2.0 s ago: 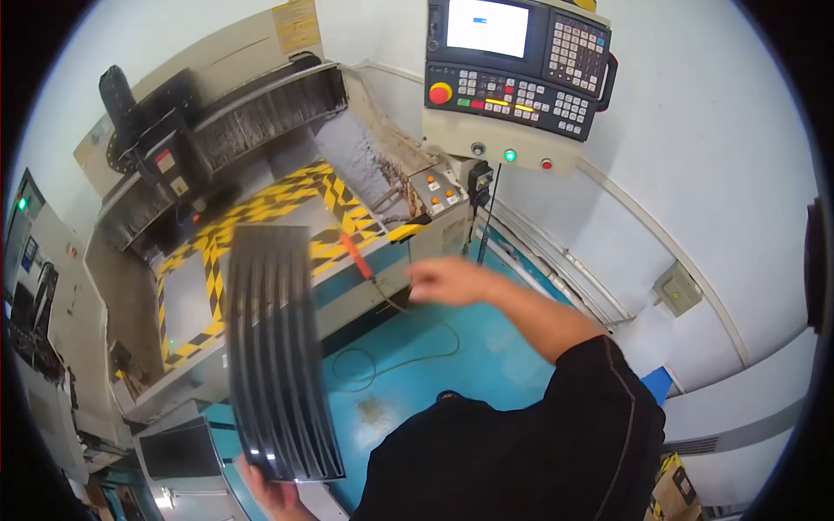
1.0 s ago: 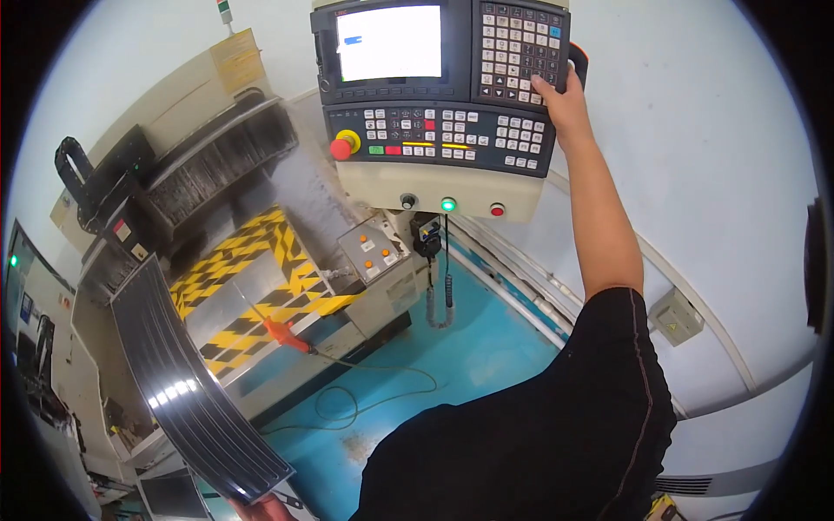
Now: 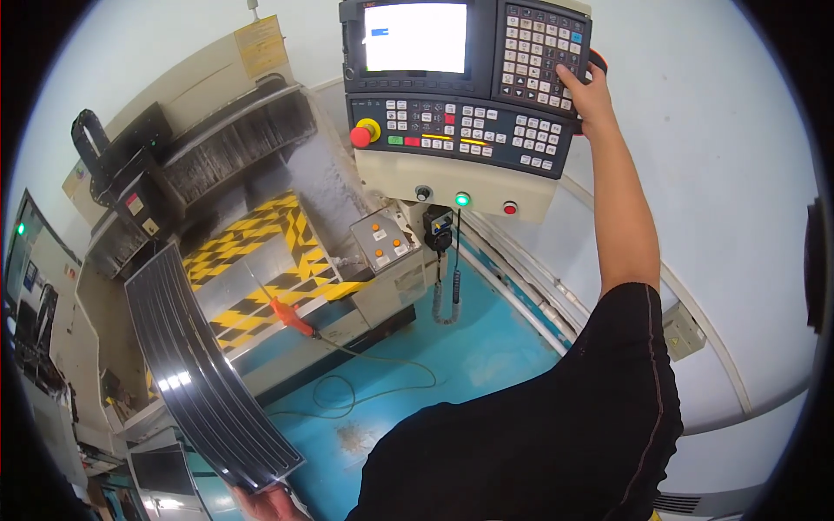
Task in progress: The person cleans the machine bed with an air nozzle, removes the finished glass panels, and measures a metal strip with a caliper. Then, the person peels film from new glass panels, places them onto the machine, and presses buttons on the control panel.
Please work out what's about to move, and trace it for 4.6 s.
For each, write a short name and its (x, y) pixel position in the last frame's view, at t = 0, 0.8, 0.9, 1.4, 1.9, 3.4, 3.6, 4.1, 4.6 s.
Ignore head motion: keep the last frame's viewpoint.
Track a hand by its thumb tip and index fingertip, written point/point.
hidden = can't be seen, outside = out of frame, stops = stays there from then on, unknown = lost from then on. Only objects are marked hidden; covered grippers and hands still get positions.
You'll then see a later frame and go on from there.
slotted black panel: (195, 380) (252, 387) (241, 402) (234, 462) (224, 519) hidden hidden outside outside
narrow black strip: hidden hidden hidden (226, 513) outside (114, 407) (125, 445) outside outside
left hand: (237, 488)/(223, 466) (266, 498)/(238, 461) (272, 507)/(243, 473) outside outside unknown
right hand: (561, 71)/(582, 67) (315, 393)/(290, 380) (290, 449)/(261, 441) outside/(240, 517) outside (64, 363)/(63, 359) (97, 415)/(95, 406) (141, 514)/(138, 508) unknown

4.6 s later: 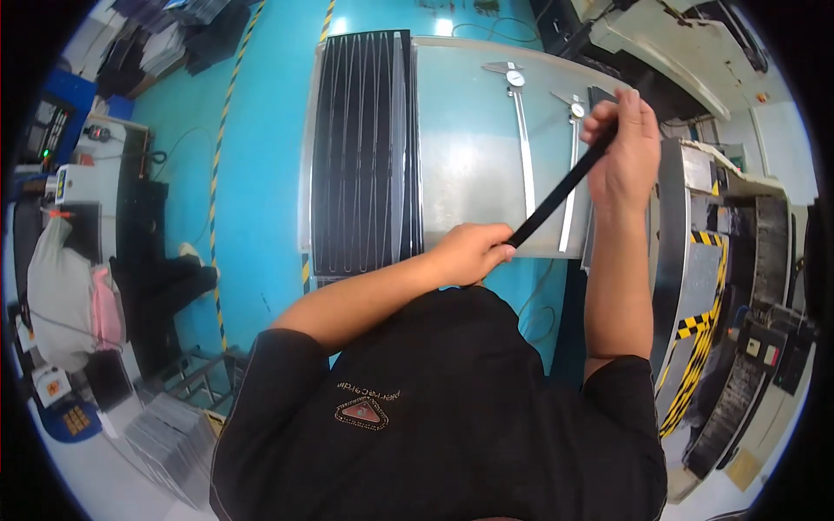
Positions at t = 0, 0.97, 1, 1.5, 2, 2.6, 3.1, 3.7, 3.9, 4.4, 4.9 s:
narrow black strip: (563, 189) (469, 126) (472, 125) (511, 106) (514, 112) (511, 116) (497, 116) (480, 117) (482, 114) (497, 112) (502, 110)
large dial caliper: (524, 141) (581, 151) (586, 155) (594, 147) (597, 118) (597, 123) (585, 119) (538, 138) (535, 139) (532, 156) (532, 156)
dial caliper with brass rim: (572, 169) (572, 169) (572, 169) (572, 169) (572, 169) (572, 169) (572, 169) (572, 169) (572, 169) (591, 167) (601, 128)
left hand: (509, 251)/(503, 247) (465, 168)/(474, 171) (466, 165)/(476, 169) (491, 152)/(501, 157) (491, 155)/(501, 160) (486, 159)/(494, 160) (480, 156)/(485, 153) (470, 152)/(473, 149) (470, 150)/(472, 148) (480, 150)/(484, 146) (486, 152)/(492, 148)
right hand: (629, 97)/(613, 95) (575, 179)/(574, 189) (581, 185)/(577, 195) (581, 145)/(583, 145) (572, 125)/(578, 103) (564, 128)/(570, 102) (549, 117)/(553, 109) (524, 116)/(531, 101) (524, 126)/(526, 117) (575, 142)/(582, 137) (560, 115)/(574, 133)

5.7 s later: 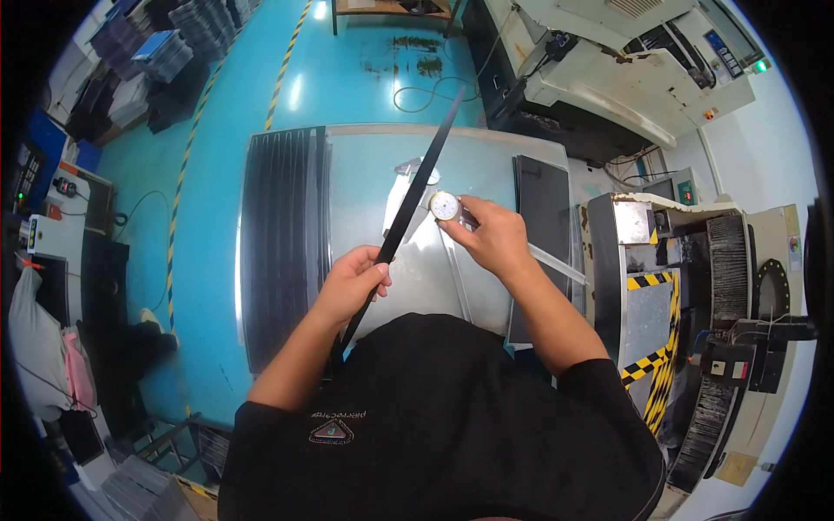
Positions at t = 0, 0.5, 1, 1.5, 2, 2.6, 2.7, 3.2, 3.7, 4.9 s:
narrow black strip: (400, 220) (400, 221) (393, 232) (381, 244) (335, 252) (317, 265) (319, 262) (325, 258) stops
dial caliper with brass rim: (502, 238) (505, 242) (488, 242) (497, 241) (485, 249) (466, 243) stops
right hand: (447, 223)/(461, 201) (446, 224)/(458, 201) (447, 217)/(461, 206) (490, 202)/(497, 198) (474, 198)/(482, 190) (321, 244)/(325, 249) (323, 243)/(327, 249) (329, 226)/(333, 231) (325, 221)/(328, 226) (325, 220)/(328, 226)

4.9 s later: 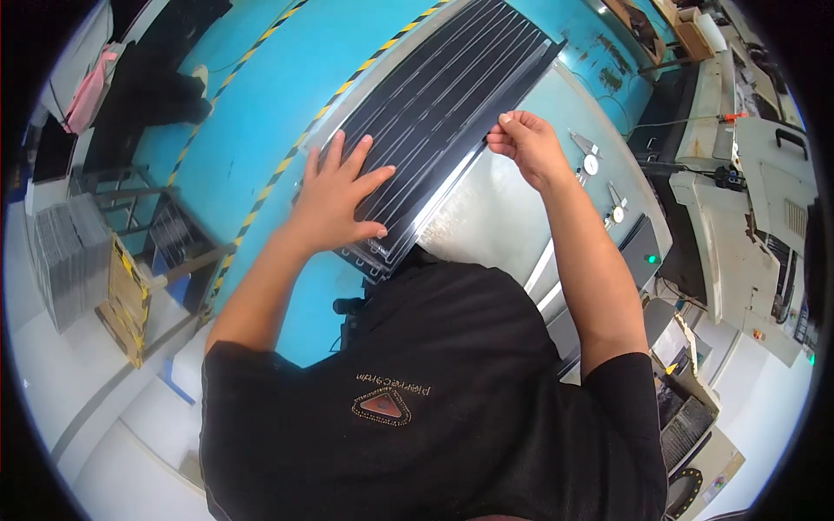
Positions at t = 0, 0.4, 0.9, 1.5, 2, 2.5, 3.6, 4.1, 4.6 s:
narrow black strip: (469, 138) (476, 137) (477, 132) (477, 132) (477, 131) (479, 126) (488, 114) (502, 93) (479, 120)
right hand: (502, 115)/(499, 121) (493, 119)/(492, 125) (492, 118)/(492, 127) (492, 116)/(494, 127) (499, 103)/(506, 107) (545, 53)/(553, 45) (545, 33)/(550, 36) (569, 21)/(569, 19) (542, 43)/(547, 42)

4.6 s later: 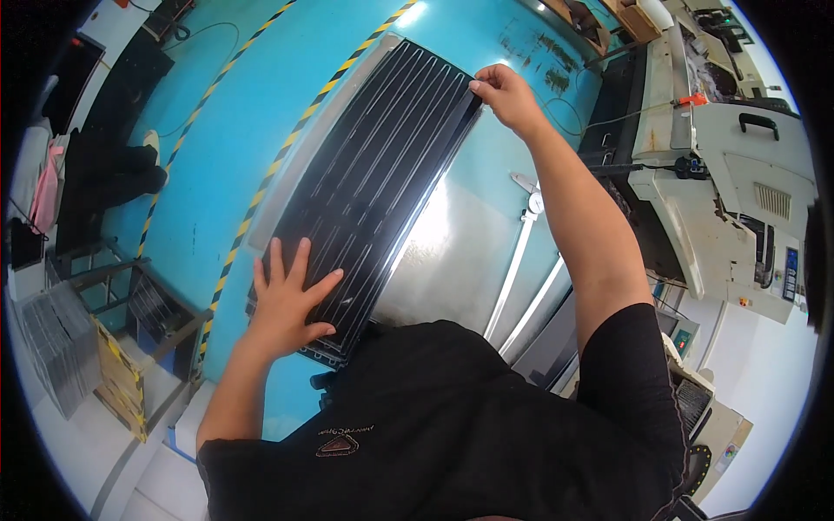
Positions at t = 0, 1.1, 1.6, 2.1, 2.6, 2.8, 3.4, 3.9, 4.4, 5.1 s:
orange air gun: hidden hidden hidden outside outside outside (454, 515) outside (522, 518) outside
right hand: (471, 84)/(477, 79) (492, 165)/(506, 151) (477, 394)/(477, 395) (421, 443)/(417, 443) outside outside (438, 510)/(427, 514) outside (509, 509)/(503, 509) outside

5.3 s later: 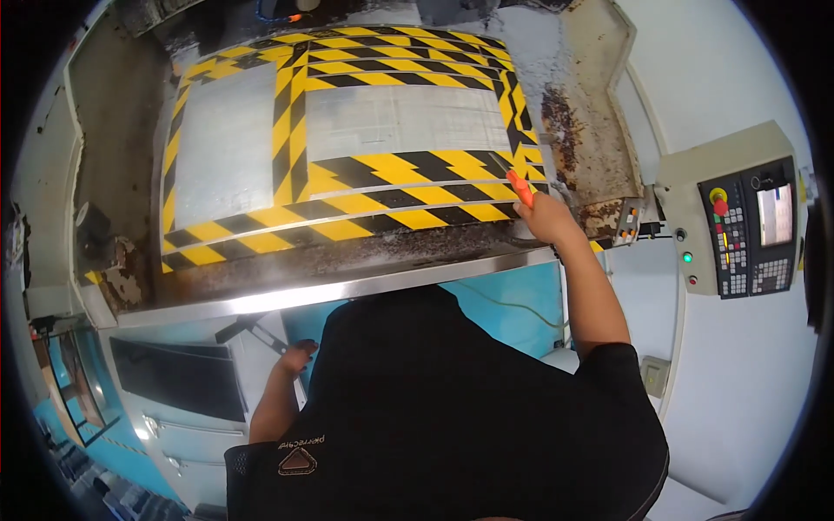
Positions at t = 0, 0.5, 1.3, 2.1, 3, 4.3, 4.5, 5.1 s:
orange air gun: (521, 189) (403, 175) (512, 145) (520, 151) (598, 247) stops
plain black panel: (179, 378) (179, 378) (179, 378) (179, 378) (176, 373) (345, 80) (410, 73) (410, 125)
left hand: (317, 346)/(317, 343) (317, 347)/(313, 343) (317, 361)/(318, 358) (293, 414)/(301, 410) (214, 396)/(206, 414) (327, 267)/(323, 223) (286, 234)/(280, 201) (292, 158)/(297, 131)
right hand: (519, 206)/(535, 210) (408, 193)/(427, 191) (494, 151)/(500, 168) (515, 160)/(519, 177) (488, 277)/(485, 275) (521, 107)/(512, 93) (550, 109)/(542, 99) (514, 124)/(509, 122)

